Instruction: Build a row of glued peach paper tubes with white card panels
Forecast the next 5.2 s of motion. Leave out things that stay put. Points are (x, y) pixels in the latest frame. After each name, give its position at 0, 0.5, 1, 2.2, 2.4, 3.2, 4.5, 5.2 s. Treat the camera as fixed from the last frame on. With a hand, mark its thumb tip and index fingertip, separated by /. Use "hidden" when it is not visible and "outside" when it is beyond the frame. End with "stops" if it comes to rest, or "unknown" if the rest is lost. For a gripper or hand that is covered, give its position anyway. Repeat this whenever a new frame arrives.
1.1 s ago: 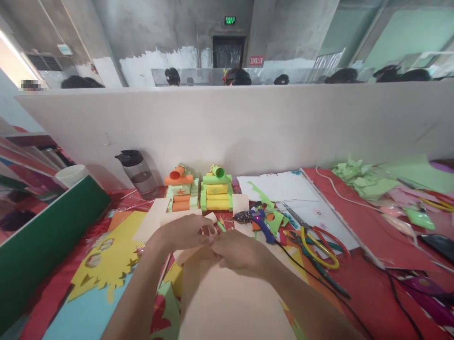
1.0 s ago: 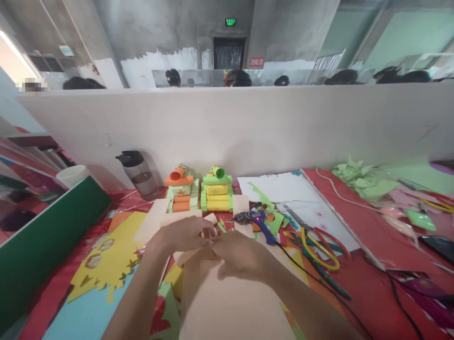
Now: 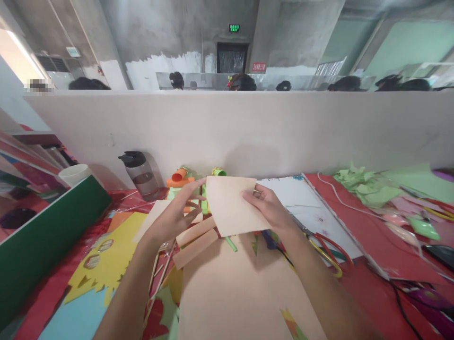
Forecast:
peach paper sheet rolled into a tube: (234, 205) (226, 196) (221, 204) (218, 199) (217, 199) (223, 206) stops
left hand: (200, 209)/(205, 181) (210, 200)/(212, 203) (208, 196)/(212, 200) (203, 209)/(200, 191) (203, 211)/(203, 206) (208, 218)/(208, 211) (208, 210)/(208, 204) (209, 213)/(208, 209)
right hand: (243, 194)/(239, 188) (239, 203)/(239, 177) (241, 206)/(229, 203) (247, 193)/(242, 181) (249, 191)/(239, 187) (248, 193)/(243, 202) (248, 196)/(238, 193) (247, 199)/(240, 196)

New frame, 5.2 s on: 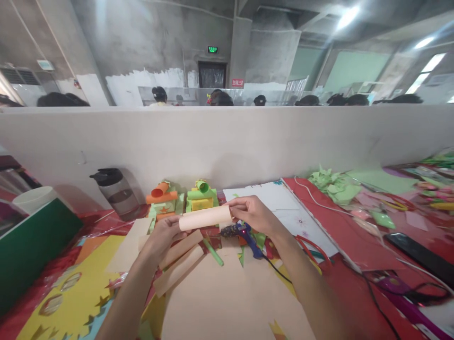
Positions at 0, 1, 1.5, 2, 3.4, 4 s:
peach paper sheet rolled into a tube: (206, 218) (217, 212) (216, 213) (213, 216) (210, 216) (209, 214)
left hand: (192, 228)/(191, 223) (188, 216)/(192, 211) (189, 214)/(193, 221) (188, 220)/(192, 225) (193, 223)/(195, 217) (191, 222)/(192, 220)
right hand: (227, 209)/(221, 207) (233, 208)/(230, 199) (231, 213)/(228, 203) stops

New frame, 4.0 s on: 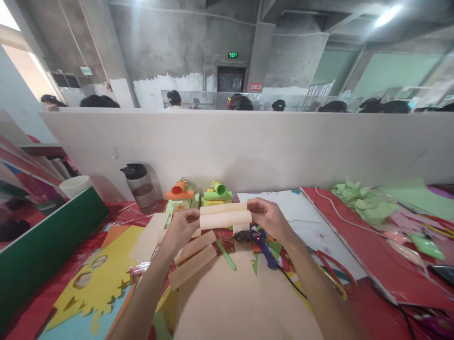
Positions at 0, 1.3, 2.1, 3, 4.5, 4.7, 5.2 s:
peach paper sheet rolled into a tube: (226, 216) (214, 213) (215, 212) (214, 211) (214, 210) (214, 212) (216, 215)
blue hot glue gun: (258, 239) (261, 234) (259, 228) (266, 214) (268, 214) (268, 219) (290, 214)
small peach card strip: (242, 238) (242, 238) (242, 238) (248, 204) (251, 208) (256, 219) (266, 252)
left hand: (208, 221)/(208, 220) (198, 222)/(197, 218) (200, 221)/(198, 217) stops
right hand: (245, 213)/(244, 208) (272, 255)/(277, 250) (260, 241)/(263, 237) (266, 225)/(267, 225) (268, 224)/(272, 224) (273, 229)/(275, 227) (292, 222)/(299, 228)

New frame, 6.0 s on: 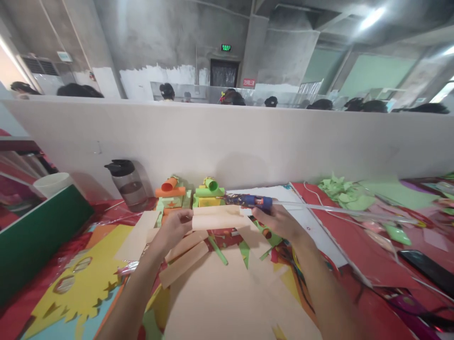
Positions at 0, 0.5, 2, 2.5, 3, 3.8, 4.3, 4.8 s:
peach paper sheet rolled into a tube: (218, 218) (223, 227) (220, 224) (220, 223) (220, 223) (217, 221) stops
blue hot glue gun: (254, 202) (237, 219) (237, 217) (236, 218) (240, 215) (249, 211) (247, 212) (258, 207)
left hand: (199, 226)/(200, 222) (205, 229)/(205, 231) (200, 227)/(198, 229) unknown
right hand: (250, 208)/(254, 216) (233, 221)/(246, 225) (234, 220)/(246, 223) (232, 221)/(242, 224) (235, 217)/(249, 222) (245, 212)/(255, 219) (244, 213)/(255, 221) (254, 208)/(266, 218)

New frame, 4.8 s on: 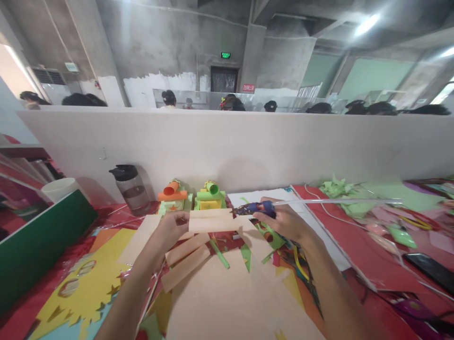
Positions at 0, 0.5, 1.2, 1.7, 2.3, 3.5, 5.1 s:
peach paper sheet rolled into a tube: (216, 223) (216, 222) (216, 222) (219, 224) (226, 231) stops
blue hot glue gun: (258, 210) (250, 212) (256, 207) (250, 211) (241, 215) (255, 208) (243, 213)
right hand: (254, 211)/(265, 220) (245, 213)/(256, 222) (252, 208)/(261, 216) (246, 211)/(256, 219) (238, 217)/(248, 225) (251, 210)/(257, 219) (239, 215)/(249, 225)

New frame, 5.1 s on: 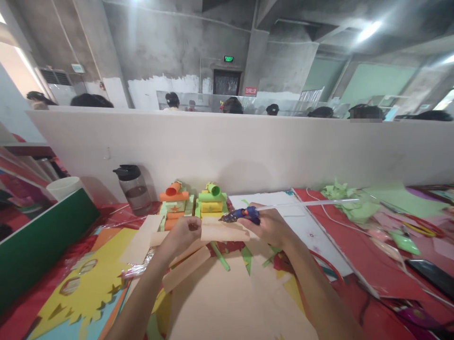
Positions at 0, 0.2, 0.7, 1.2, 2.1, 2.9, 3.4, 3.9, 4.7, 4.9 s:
peach paper sheet rolled into a tube: (225, 230) (223, 229) (222, 227) (220, 226) (219, 224) (223, 230) (217, 221) (208, 215) (222, 225) (225, 228)
blue hot glue gun: (245, 215) (248, 214) (251, 213) (255, 212) (257, 210) (236, 217) (274, 200) (261, 221) (285, 252) (285, 252)
left hand: (203, 232)/(201, 234) (202, 232)/(201, 234) (199, 232)/(198, 233) (198, 231)/(198, 232) (197, 230)/(194, 231) (202, 232)/(200, 234) (197, 227)/(195, 227) (190, 225)/(187, 223) (206, 233)/(204, 229) (207, 236)/(205, 231)
right hand: (240, 216)/(250, 227) (243, 215)/(252, 225) (245, 214)/(256, 224) (251, 212)/(258, 223) (251, 211)/(258, 220) (233, 219)/(239, 226) (269, 210)/(277, 216) (268, 233)/(266, 233) (245, 232)/(230, 215) (245, 237)/(227, 219)

